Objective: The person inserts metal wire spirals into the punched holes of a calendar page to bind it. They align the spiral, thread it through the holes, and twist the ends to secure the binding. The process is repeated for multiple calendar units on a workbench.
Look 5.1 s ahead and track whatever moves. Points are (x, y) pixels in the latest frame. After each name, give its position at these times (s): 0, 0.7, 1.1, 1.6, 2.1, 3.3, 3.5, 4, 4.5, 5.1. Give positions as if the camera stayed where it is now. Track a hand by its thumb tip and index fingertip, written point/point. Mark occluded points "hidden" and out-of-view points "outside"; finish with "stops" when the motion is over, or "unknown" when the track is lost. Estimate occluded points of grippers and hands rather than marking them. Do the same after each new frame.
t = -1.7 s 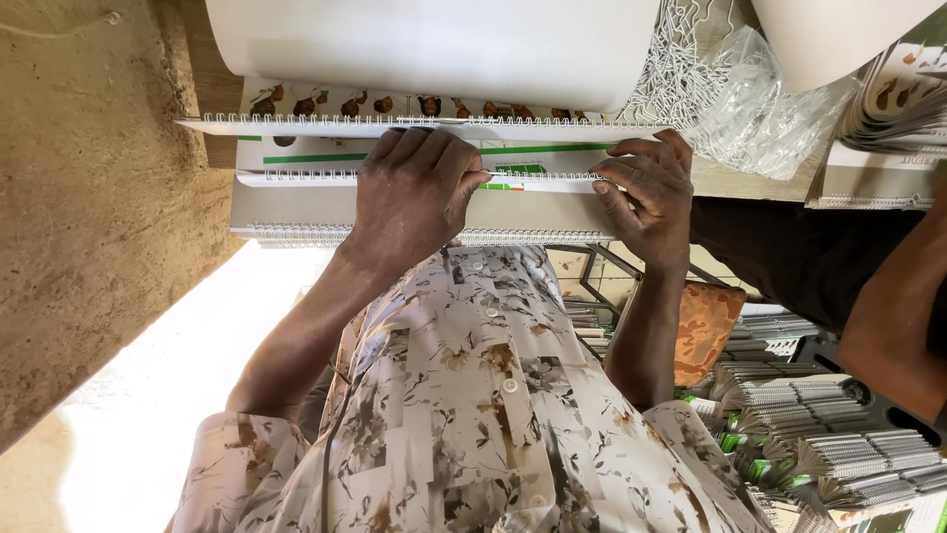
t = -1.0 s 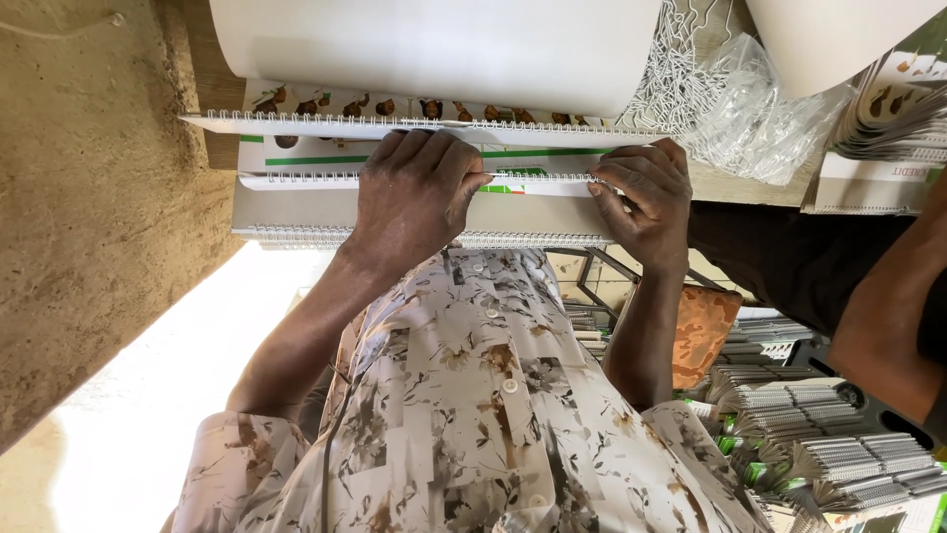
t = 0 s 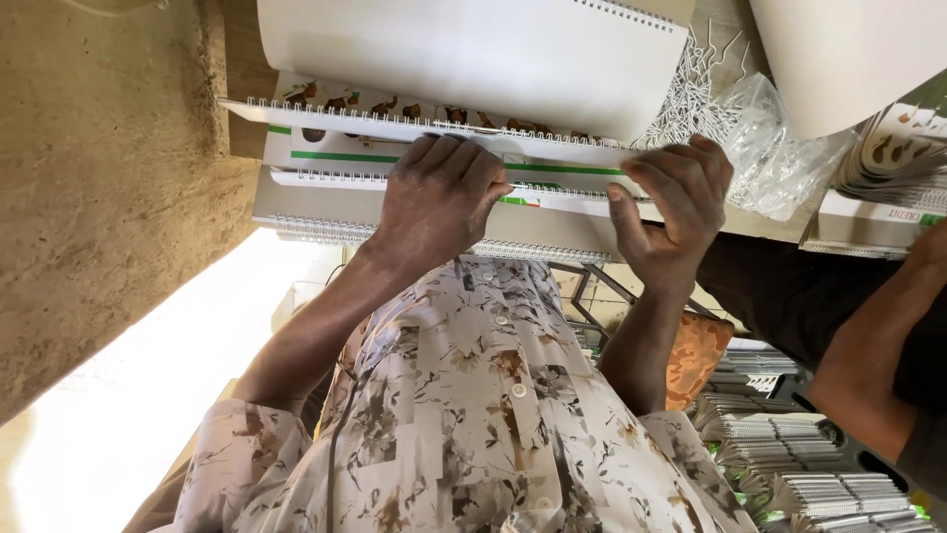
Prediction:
spiral-bound calendar: (436, 130) (426, 128) (431, 120) (447, 109) (447, 108) (445, 119) stops
left hand: (505, 179)/(492, 181) (506, 178)/(491, 183) (512, 172)/(497, 177) (517, 162)/(496, 165) (516, 166)/(495, 168) (514, 173)/(494, 175) stops
right hand: (606, 182)/(621, 167) (541, 151)/(542, 147) (545, 156)/(549, 151) (622, 170)/(632, 163) (623, 162)/(624, 156) (591, 157)/(589, 151) (592, 160)/(590, 155) (589, 163)/(588, 167) (584, 161)/(586, 155) (584, 158)/(581, 161)

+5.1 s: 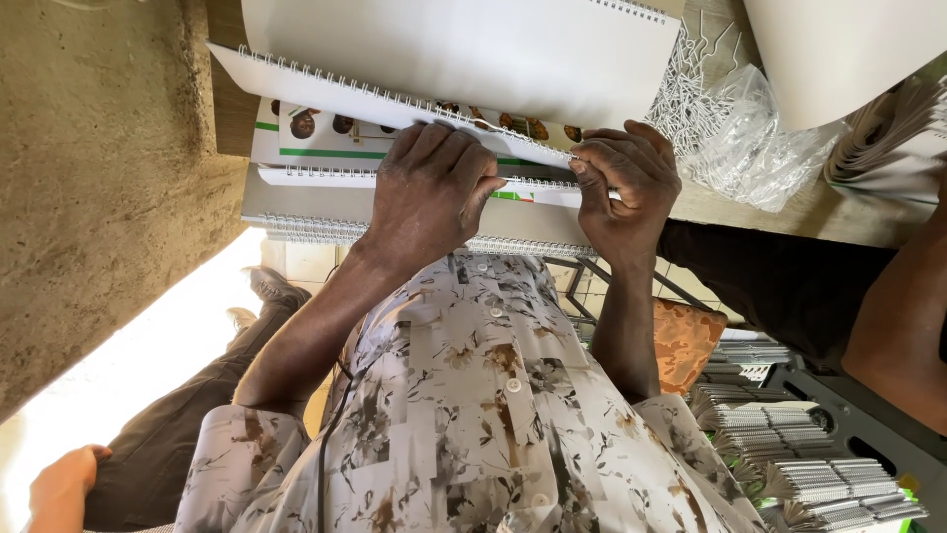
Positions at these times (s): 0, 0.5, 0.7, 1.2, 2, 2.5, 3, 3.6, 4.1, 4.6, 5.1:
spiral-bound calendar: (432, 117) (435, 119) (434, 120) (435, 125) (435, 132) (437, 131) (436, 132) (435, 137) (435, 139) (447, 133) (445, 127)
left hand: (501, 171)/(487, 174) (504, 174)/(488, 175) (502, 175)/(488, 178) (499, 179)/(486, 182) (499, 184)/(486, 187) (501, 184)/(486, 187) (501, 188)/(487, 187) (500, 190)/(487, 190) (500, 191)/(488, 190) (500, 185)/(484, 186) (501, 177)/(484, 178)
right hand: (573, 151)/(571, 155) (567, 155)/(565, 153) (564, 160)/(562, 161) (556, 159)/(554, 157) (547, 161)/(543, 161) (537, 163)/(536, 157) (531, 165)/(533, 159) (524, 164)/(523, 159) (520, 166)/(518, 164) (619, 197)/(629, 183) (642, 196)/(635, 184)

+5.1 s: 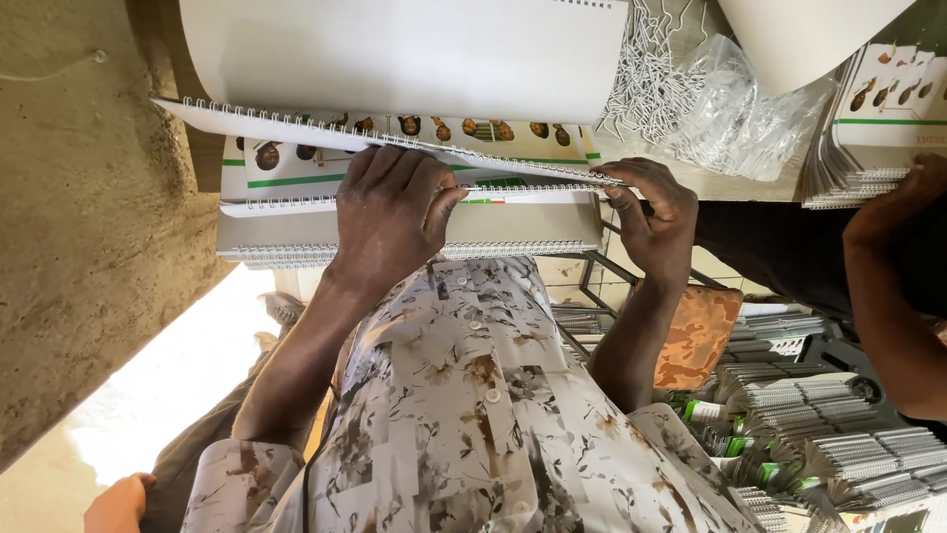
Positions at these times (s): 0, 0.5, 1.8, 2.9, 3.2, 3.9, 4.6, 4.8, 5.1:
right hand: (608, 183)/(600, 173) (612, 180)/(604, 170) (608, 175)/(602, 170) (596, 184)/(593, 177) (597, 186)/(594, 182) (588, 184)/(592, 178) (589, 181)/(589, 179) (581, 184)/(586, 175) (581, 184)/(584, 179)

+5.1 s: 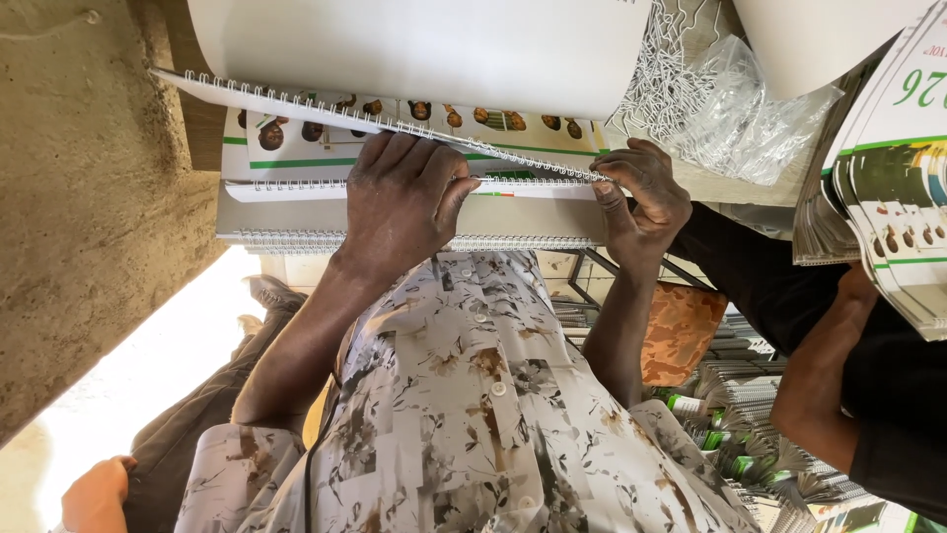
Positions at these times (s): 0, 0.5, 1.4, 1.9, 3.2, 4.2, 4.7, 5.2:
spiral-bound calendar: (405, 127) (404, 126) (403, 122) (404, 123) (384, 137) (415, 41) hidden hidden
spiral-bound calendar: (414, 169) (413, 168) (411, 167) (412, 168) (396, 179) (420, 158) (426, 71) outside
left hand: (473, 176)/(457, 177) (473, 175)/(457, 175) (473, 173)/(457, 173) (474, 173)/(459, 172) (467, 187)/(450, 188) (467, 129)/(464, 139) unknown
right hand: (594, 179)/(596, 175) (598, 172)/(598, 166) (586, 163)/(592, 156) (571, 161)/(582, 149) (439, 150)/(431, 139) (642, 162)/(627, 180) (547, 186)/(535, 166) (531, 50)/outside

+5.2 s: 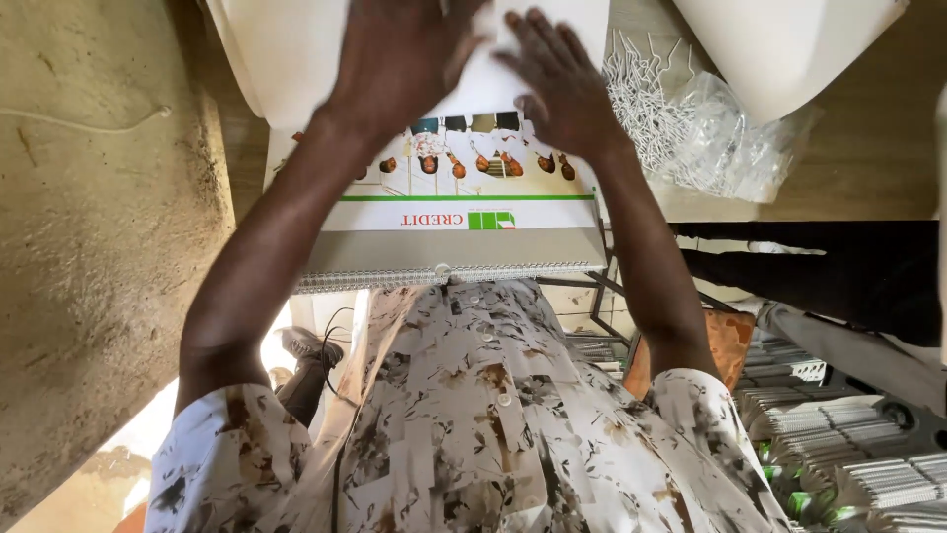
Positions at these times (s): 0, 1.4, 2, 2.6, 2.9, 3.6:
spiral-bound calendar: (429, 52) (421, 73) stops
spiral-bound calendar: (436, 192) (436, 192) (424, 176) (427, 170) stops
white wire hanger hook: hidden hidden (528, 183) (550, 158) (527, 136) (529, 134)
right hand: (519, 96)/(501, 53) (592, 169)/(580, 167) (540, 183)/(535, 181) (560, 154)/(555, 153) (538, 131)/(528, 138) (542, 129)/(536, 134)

